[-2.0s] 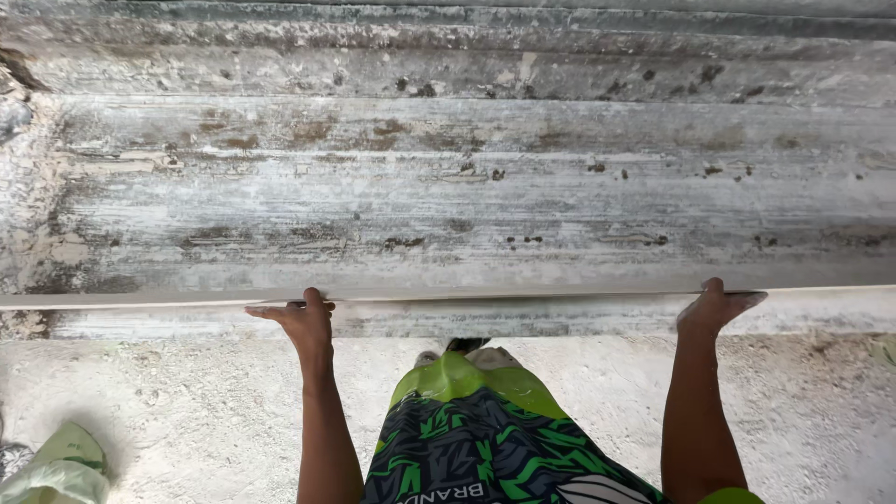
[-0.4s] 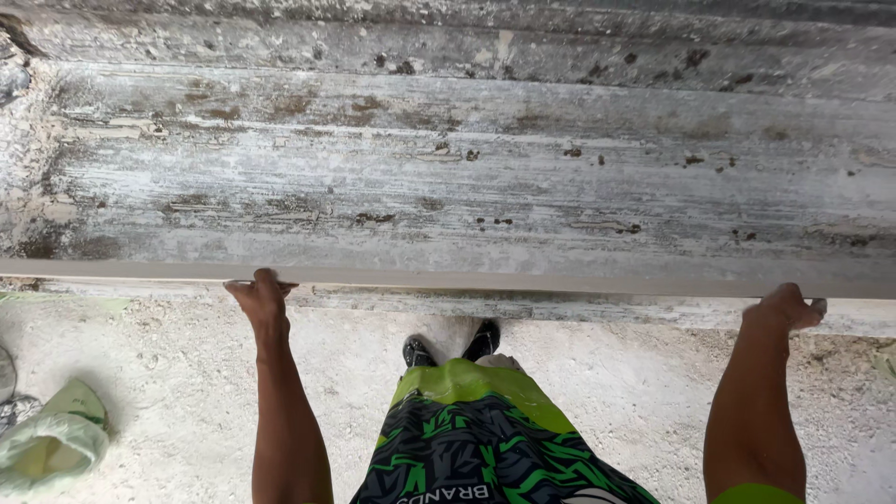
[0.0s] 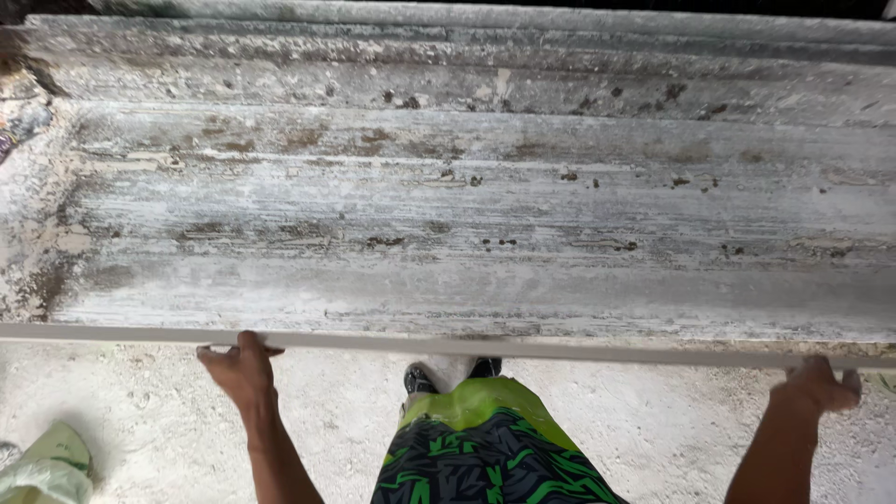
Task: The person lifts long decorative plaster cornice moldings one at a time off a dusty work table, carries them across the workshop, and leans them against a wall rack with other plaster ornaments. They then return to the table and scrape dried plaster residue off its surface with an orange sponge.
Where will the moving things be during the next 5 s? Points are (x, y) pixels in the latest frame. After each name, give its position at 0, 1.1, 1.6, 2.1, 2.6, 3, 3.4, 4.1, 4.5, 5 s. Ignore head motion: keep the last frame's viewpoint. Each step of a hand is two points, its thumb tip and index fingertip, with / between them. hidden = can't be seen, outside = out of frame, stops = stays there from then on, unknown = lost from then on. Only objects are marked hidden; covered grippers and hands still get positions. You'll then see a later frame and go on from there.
long white plaster cornice molding: (504, 349) (465, 79) (550, 180) (739, 404) (848, 376) outside outside outside outside hidden
right hand: (849, 356)/(850, 351) (526, 366)/(517, 364) (558, 396)/(551, 382) (706, 452)/(748, 396) outside outside unknown

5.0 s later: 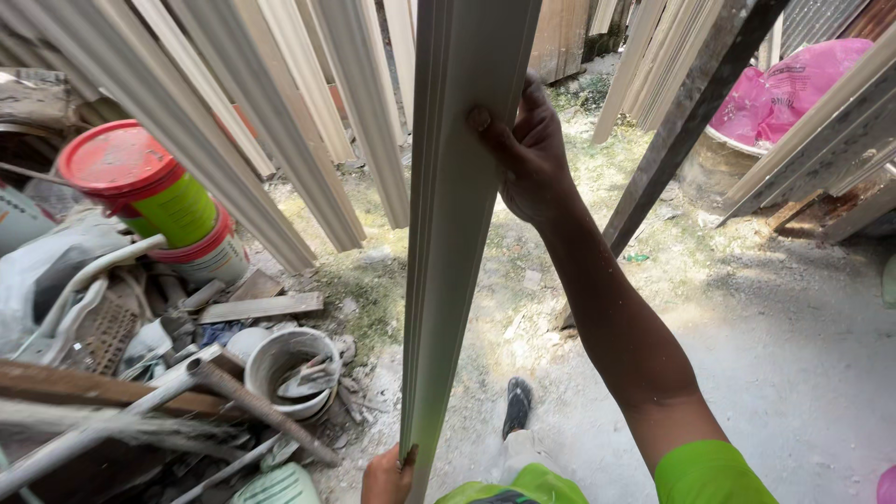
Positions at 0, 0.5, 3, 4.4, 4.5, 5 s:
long white plaster cornice molding: (455, 182) (514, 31) outside outside outside outside
left hand: (416, 450)/(411, 442) (459, 287)/(460, 270) unknown
right hand: (488, 121)/(491, 75) outside outside outside outside outside

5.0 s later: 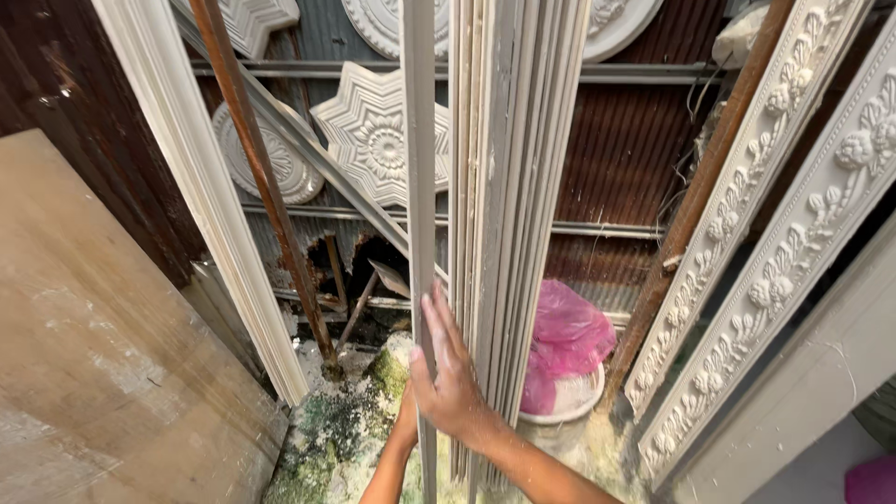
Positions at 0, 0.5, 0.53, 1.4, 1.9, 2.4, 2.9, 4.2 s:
long white plaster cornice molding: (421, 196) (429, 430) (429, 430) hidden hidden hidden hidden hidden
left hand: (419, 366)/(437, 380) (416, 408)/(429, 412) (419, 426)/(432, 429) unknown
right hand: (420, 357)/(435, 306) outside outside unknown

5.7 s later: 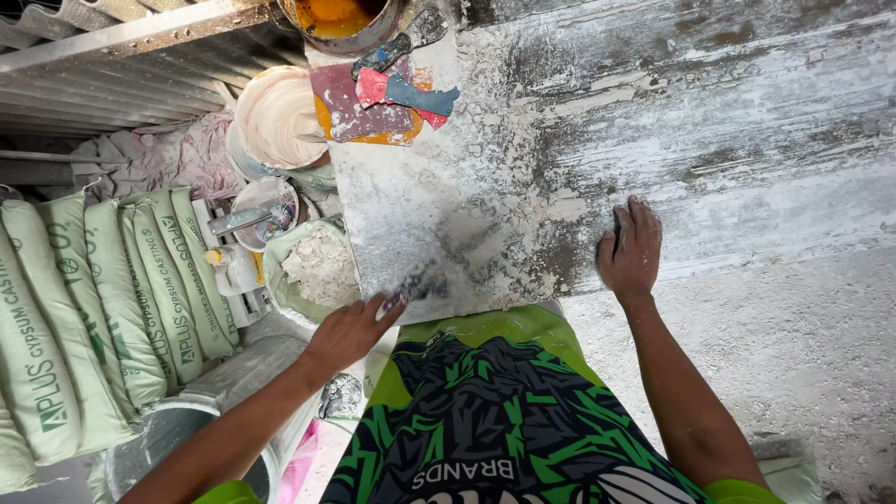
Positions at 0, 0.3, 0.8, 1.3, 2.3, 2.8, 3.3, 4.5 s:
plaster-crusted metal putty knife: (409, 293) (484, 249) (468, 236) (454, 226) (397, 211) (320, 236) (351, 301) (515, 287)
left hand: (375, 318)/(411, 294) (457, 283)/(479, 259) (429, 274)/(455, 249) (422, 259)/(445, 240) (381, 244)/(392, 222) (314, 280)/(314, 249) (363, 319)/(357, 305) (484, 310)/(504, 284)

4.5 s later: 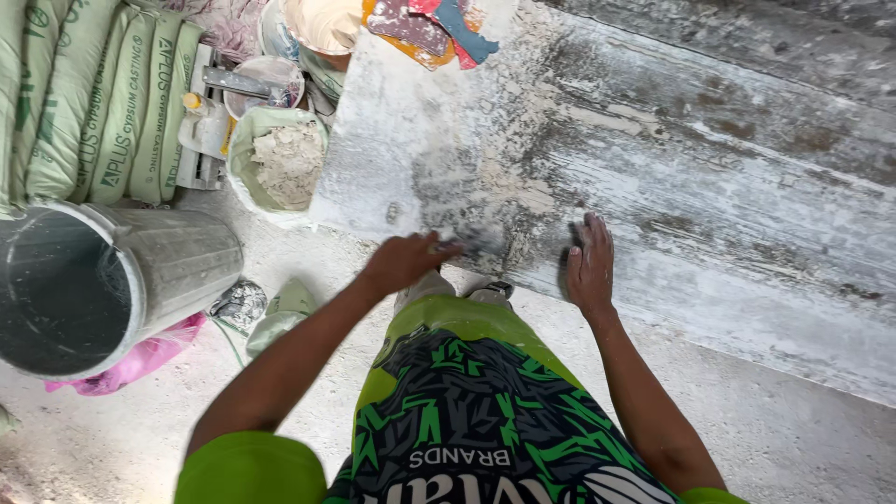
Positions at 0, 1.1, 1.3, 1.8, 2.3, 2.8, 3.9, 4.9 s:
plaster-crusted metal putty knife: (465, 248) (490, 202) (444, 202) (484, 206) (544, 202) (465, 155) (496, 137) (442, 117)
left hand: (427, 262)/(456, 247) (448, 220)/(477, 207) (402, 217)/(435, 206) (442, 217)/(472, 206) (503, 202)/(525, 202) (431, 167)/(453, 161) (470, 143)/(487, 139) (413, 125)/(444, 120)
right hand: (574, 244)/(578, 220) (614, 229)/(632, 204) (615, 231)/(634, 206) (616, 235)/(636, 213) (616, 233)/(634, 211) (620, 215)/(636, 192) (615, 229)/(630, 209) (615, 232)/(627, 214)

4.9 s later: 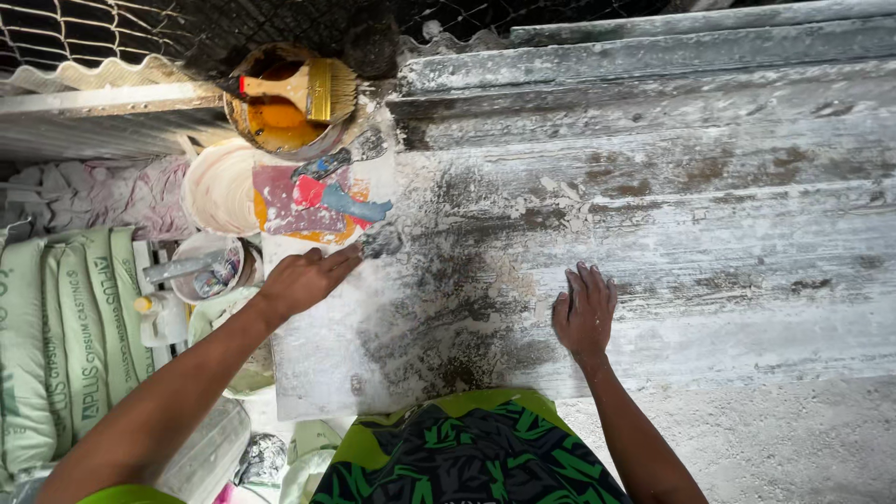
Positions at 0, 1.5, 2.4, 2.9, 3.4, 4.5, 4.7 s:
plaster-crusted metal putty knife: (370, 248) (375, 213) (300, 210) (290, 227) (299, 230) stops
flat orange plastic scraper: (307, 224) (307, 224) (265, 273) (268, 286) (397, 186) (441, 167) (449, 151)
left hand: (344, 272)/(371, 256) (321, 236)/(289, 235) (269, 279)/(244, 272) (268, 300)/(263, 290) (432, 207)/(415, 190) (421, 158)/(443, 156) (420, 151)/(444, 148)
right hand: (566, 294)/(570, 273) (404, 226)/(417, 220) (343, 222)/(353, 204) (358, 224)/(355, 210) (602, 270)/(613, 251) (608, 287)/(619, 268) (608, 289)/(618, 269)

